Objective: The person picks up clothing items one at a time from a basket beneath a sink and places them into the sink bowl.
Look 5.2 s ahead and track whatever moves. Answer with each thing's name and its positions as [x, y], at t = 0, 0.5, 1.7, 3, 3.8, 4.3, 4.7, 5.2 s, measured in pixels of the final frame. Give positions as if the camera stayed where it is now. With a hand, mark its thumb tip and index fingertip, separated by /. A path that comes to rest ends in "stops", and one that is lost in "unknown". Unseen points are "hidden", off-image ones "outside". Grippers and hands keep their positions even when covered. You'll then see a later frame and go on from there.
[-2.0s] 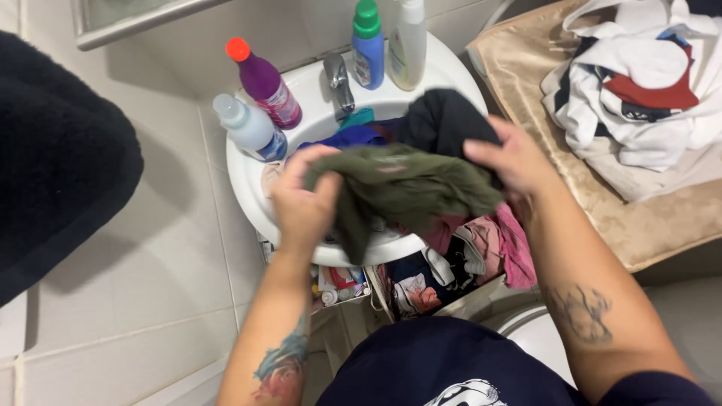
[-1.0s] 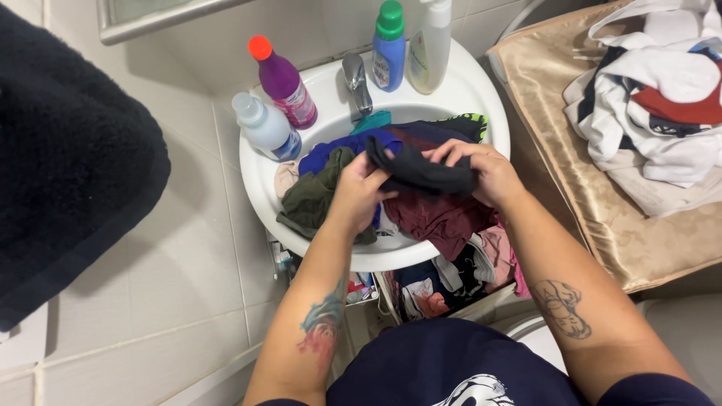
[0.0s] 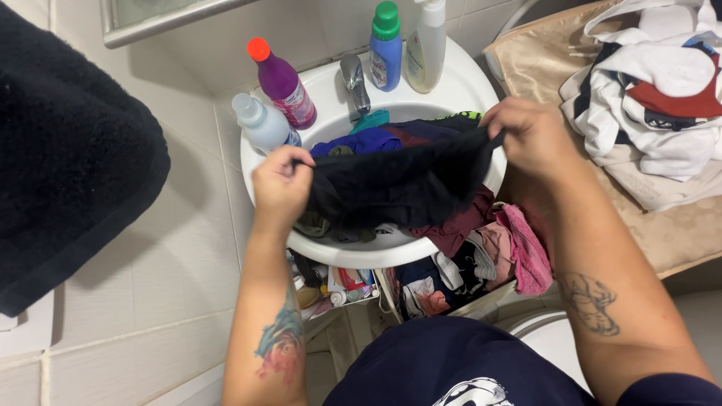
black underwear: [400, 184] [413, 183] [419, 169] [319, 160] stops
navy blue garment: hidden hidden hidden hidden [523, 211] [469, 189] [407, 164] [425, 136]
coral pink underwear: [433, 302] [433, 302] [433, 302] hidden [496, 230] [433, 216] [362, 199] [327, 203]
light grey patterned underwear: [415, 295] [415, 295] [415, 295] [414, 286] [506, 247] [440, 223] [367, 196] [352, 193]
left hand: [306, 164]/[312, 160] [315, 186]/[319, 186] [338, 183]/[344, 143] [360, 214]/[328, 180] [362, 212]/[329, 177] [371, 219]/[349, 187] [345, 181]/[345, 174] [286, 168]/[298, 167]
right hand: [508, 131]/[494, 134] [517, 127]/[504, 133] [404, 210]/[419, 198] [420, 300]/[420, 263] [547, 245]/[547, 232] unknown

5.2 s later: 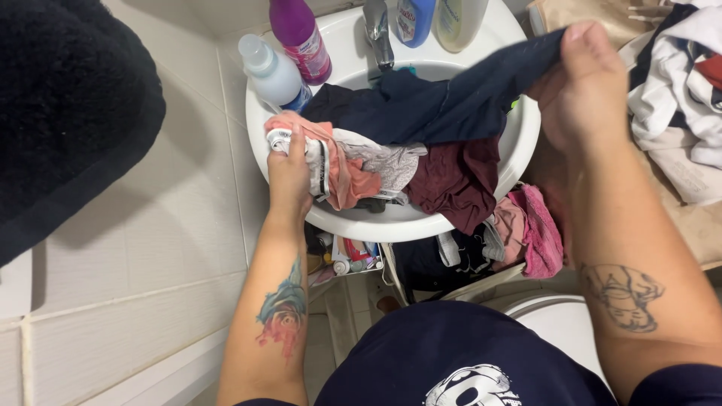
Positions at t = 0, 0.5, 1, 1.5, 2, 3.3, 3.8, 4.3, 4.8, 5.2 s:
navy blue garment: [457, 99] [449, 85] [439, 67] [439, 67] [439, 67] [439, 67] [439, 67] [439, 67] [423, 74] [385, 129]
coral pink underwear: [338, 169] [334, 105] [401, 129] [433, 102] [436, 109] [447, 147] [473, 132] [473, 132] [473, 132] [437, 138]
light grey patterned underwear: [367, 160] [340, 141] [408, 121] [384, 152] [381, 140] [379, 134] [396, 164] [398, 169] [356, 169] [344, 133]
left hand: [297, 128]/[308, 129] [289, 99]/[315, 89] [337, 96]/[357, 92] [380, 122]/[387, 118] [403, 141]/[404, 138] [346, 155]/[315, 139] [401, 199]/[403, 184] [354, 167]/[378, 164] [332, 156]/[318, 161] [395, 192]/[357, 133]

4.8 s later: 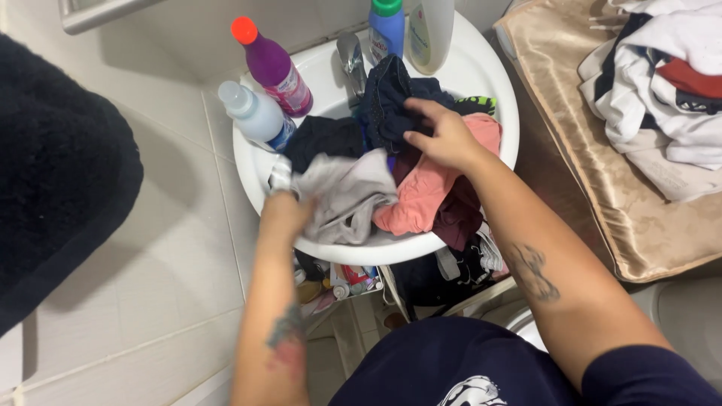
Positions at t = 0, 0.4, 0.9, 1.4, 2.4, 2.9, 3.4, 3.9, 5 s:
navy blue garment: [397, 101] [367, 156] [382, 191] [384, 182] stops
coral pink underwear: [426, 189] [413, 174] [406, 184] [412, 165] stops
light grey patterned underwear: [344, 194] [328, 163] [338, 187] [343, 179] stops
maroon garment: [457, 214] [457, 214] [432, 169] [444, 165] stops
black garment with grey-white trim: [468, 257] [468, 257] [468, 257] [468, 257] [468, 257] [468, 257] [468, 257] [468, 257] [449, 251]
left hand: [320, 183]/[307, 188] [385, 212]/[342, 158] [378, 207]/[370, 172] [354, 210]/[340, 209] [358, 200]/[345, 209] stops
right hand: [408, 143]/[405, 109] [384, 187]/[372, 164] [416, 186]/[416, 137] [488, 258]/[481, 252] [395, 259]/[394, 248] [436, 252]/[432, 250] [455, 267]/[455, 267] [417, 267]/[412, 250] [403, 281]/[399, 256]

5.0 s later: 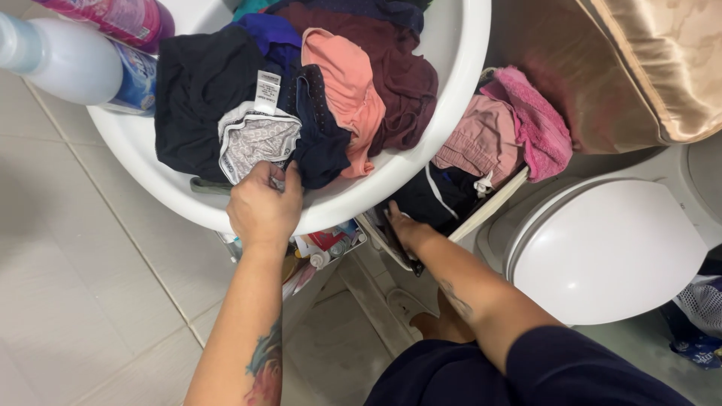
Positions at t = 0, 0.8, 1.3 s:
bright pink towel: [536, 122] [528, 130] [482, 191]
dusty pink garment: [478, 138] [501, 157] [441, 166]
black garment with grey-white trim: [434, 197] [408, 224] [408, 224]
right hand: [395, 238]/[384, 211] [456, 141]/[458, 127] [413, 207]/[410, 195]

